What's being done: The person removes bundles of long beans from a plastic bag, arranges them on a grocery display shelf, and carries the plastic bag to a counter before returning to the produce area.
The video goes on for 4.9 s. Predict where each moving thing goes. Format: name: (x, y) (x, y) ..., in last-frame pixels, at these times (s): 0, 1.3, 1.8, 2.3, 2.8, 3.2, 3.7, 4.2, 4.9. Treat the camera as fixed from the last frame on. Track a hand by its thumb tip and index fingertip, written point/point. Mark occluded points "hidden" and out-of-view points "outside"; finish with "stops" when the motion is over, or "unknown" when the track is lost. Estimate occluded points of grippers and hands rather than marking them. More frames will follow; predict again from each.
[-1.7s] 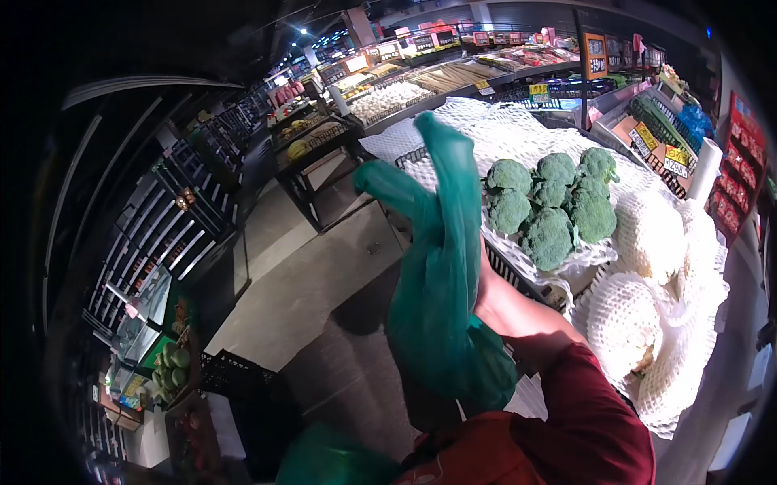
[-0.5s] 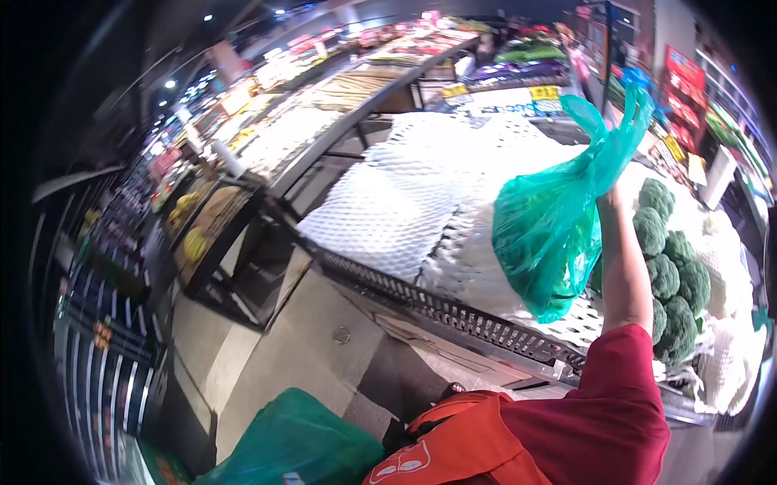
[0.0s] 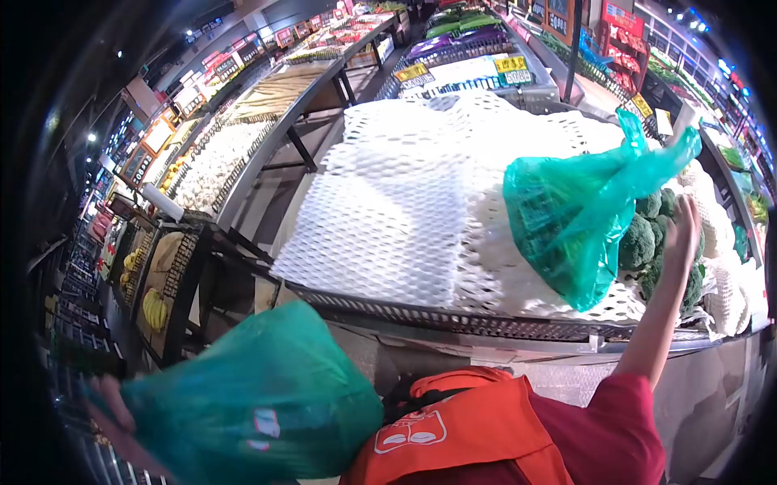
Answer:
green plastic bag: (261, 400) (511, 122) (484, 128) (459, 132) (452, 164) (469, 167) (466, 167) (463, 163) (481, 180)
bunch of long beans: hidden hidden hidden (465, 122) (469, 137) (469, 137) (469, 137) (469, 137) (466, 166)
left hand: (101, 396)/(99, 374) outside (438, 12)/(442, 28) (398, 160)/(400, 149) (403, 206)/(409, 182) (450, 213)/(464, 174) (425, 233)/(422, 223) (420, 213)/(416, 210) (443, 152)/(446, 155)
right hand: (686, 201)/(683, 192) (576, 124)/(586, 103) (577, 116)/(567, 114) (529, 106)/(529, 91) (521, 198)/(533, 162) (527, 193)/(559, 155) (472, 183)/(477, 181) (478, 207)/(489, 185) (498, 219)/(493, 216)

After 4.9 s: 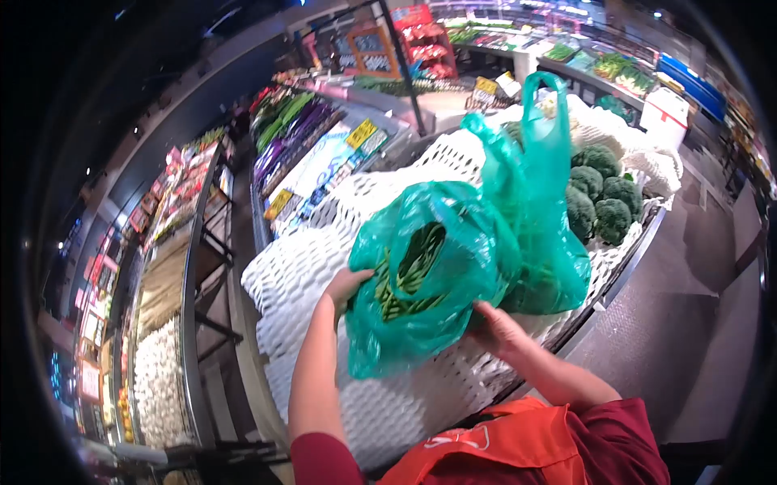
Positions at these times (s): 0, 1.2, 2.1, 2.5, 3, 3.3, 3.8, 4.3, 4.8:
green plastic bag: (427, 276) (417, 245) (424, 244) (426, 248) (430, 244) (431, 242) (430, 239) (431, 242) (424, 236)
bunch of long beans: (409, 276) (395, 228) (429, 246) (429, 246) (441, 244) (437, 243) (435, 242) (433, 248) (425, 231)
left hand: (372, 274)/(373, 272) (404, 309)/(391, 294) (469, 310)/(465, 307) (434, 288)/(440, 291) (425, 243)/(423, 246) (409, 273)/(406, 273) (441, 241)/(430, 256) (446, 236)/(436, 266) (462, 221)/(459, 243)
right hand: (473, 302)/(462, 300) (435, 240)/(428, 202) (502, 283)/(477, 263) (507, 282)/(489, 260) (520, 283)/(502, 264) (519, 282)/(504, 266) (513, 276)/(494, 264) (514, 275)/(495, 265) (501, 258)/(488, 248)

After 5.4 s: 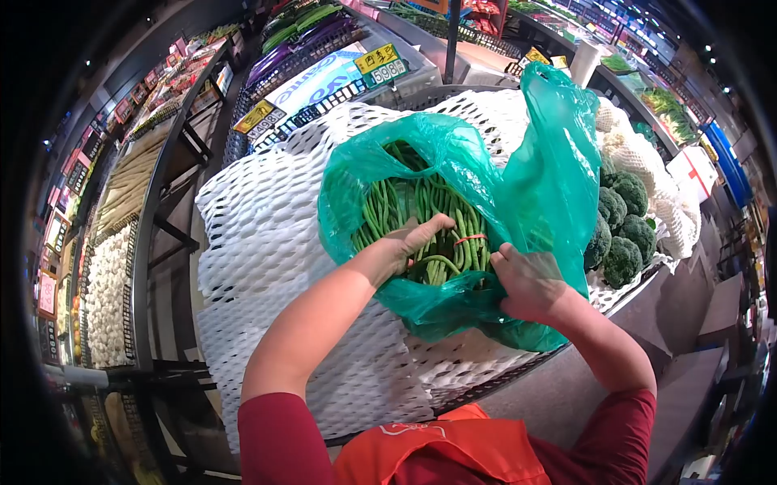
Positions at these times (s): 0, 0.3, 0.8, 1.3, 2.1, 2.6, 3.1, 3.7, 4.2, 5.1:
green plastic bag: (415, 224) (413, 218) (413, 219) (422, 177) (340, 202) (376, 200) (382, 199) (378, 220) stops
bunch of long beans: (427, 224) (421, 213) (424, 223) (406, 205) (300, 226) (321, 242) (307, 282) (318, 293) (321, 293) (328, 288)
left hand: (455, 213)/(447, 226) (452, 215)/(459, 231) (437, 235)/(440, 234) (375, 206)/(419, 225) (266, 205)/(325, 187) (275, 201)/(322, 191) (242, 256)/(301, 253) (262, 284)/(314, 278) (272, 261)/(320, 256) (310, 271)/(346, 270)
right hand: (507, 293)/(501, 266) (479, 275)/(476, 269) (485, 285)/(481, 278) (448, 279)/(439, 250) (403, 310)/(388, 304) (462, 283)/(452, 272) (480, 233)/(460, 221) (387, 363)/(399, 318) (368, 267)/(353, 269) (355, 261)/(339, 253)

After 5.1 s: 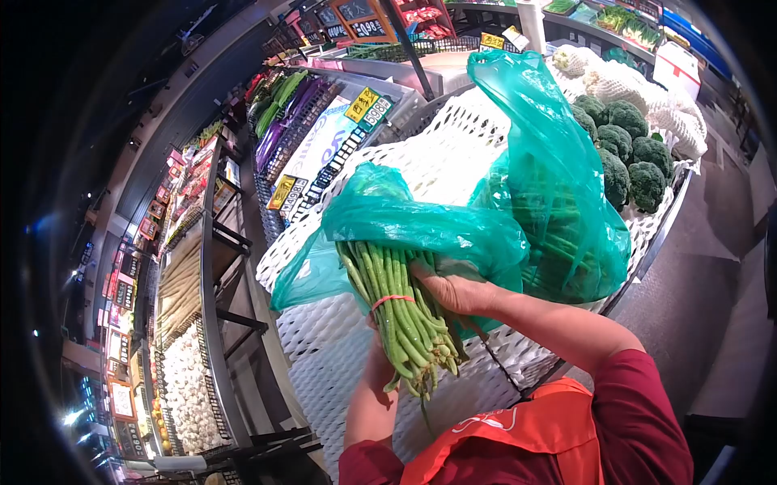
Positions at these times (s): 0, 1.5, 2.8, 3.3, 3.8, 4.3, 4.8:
green plastic bag: (419, 228) (419, 228) (413, 167) (483, 107) (456, 134) stops
bunch of long beans: (395, 291) (374, 365) (294, 477) (288, 434) (312, 467) (156, 457) (156, 402)
left hand: (378, 296)/(409, 286) (322, 353)/(365, 308) outside/(276, 466) (277, 484)/(293, 412) outside/(281, 461) (71, 401)/(93, 308) (147, 479)/(156, 403)
right hand: (410, 267)/(397, 270) (555, 333)/(579, 246) (463, 39)/(460, 30) (507, 45)/(478, 16) (287, 366)/(332, 457) (197, 169)/(125, 439) (267, 404)/(272, 422)

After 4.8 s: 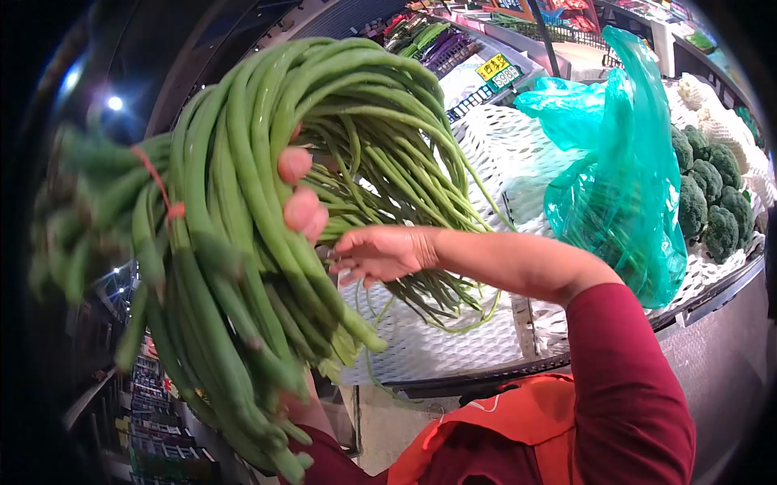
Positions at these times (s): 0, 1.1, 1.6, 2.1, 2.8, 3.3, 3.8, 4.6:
bunch of long beans: (261, 194) (428, 237) (424, 247) (422, 252) (416, 242) (421, 251) (425, 247) (424, 243)
single long bean: hidden hidden hidden hidden (347, 271) (361, 272) (304, 233) (420, 255)
left hand: (212, 243)/(258, 198) (408, 313)/(421, 311) (392, 281)/(387, 274) (384, 281)/(380, 255) (427, 287)/(406, 253) (372, 291)/(362, 290) (282, 249)/(294, 247) (430, 263)/(433, 262)
right hand: (335, 245)/(330, 265) (464, 226)/(458, 224) (484, 213)/(477, 218) (475, 197)/(469, 210) (443, 208)/(446, 185) (431, 256)/(421, 250) (429, 256)/(421, 248) (453, 224)/(457, 217)

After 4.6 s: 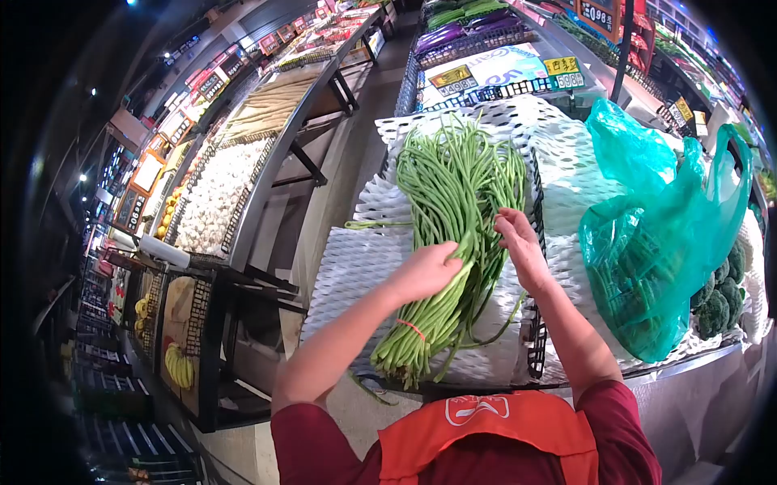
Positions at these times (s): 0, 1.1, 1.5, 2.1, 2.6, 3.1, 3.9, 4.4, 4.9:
bunch of long beans: (455, 230) (449, 248) (456, 240) (460, 242) (446, 252) (446, 247) (446, 246) (410, 80) (443, 238)
single long bean: (368, 388) (241, 324) (405, 270) hidden hidden hidden hidden hidden hidden
left hand: (461, 258)/(460, 255) (199, 202)/(225, 188) (441, 231)/(436, 223) (452, 310)/(432, 249) (385, 298)/(391, 272) (402, 285)/(406, 277) (395, 253)/(422, 258) (332, 19)/(378, 19) (418, 288)/(426, 279)
right hand: (498, 221)/(498, 210) (416, 295)/(414, 284) (500, 253)/(499, 243) (476, 307)/(480, 309) (477, 324)/(470, 317) (445, 294)/(435, 303) (452, 278)/(435, 278) outside/(405, 12) (456, 291)/(454, 283)

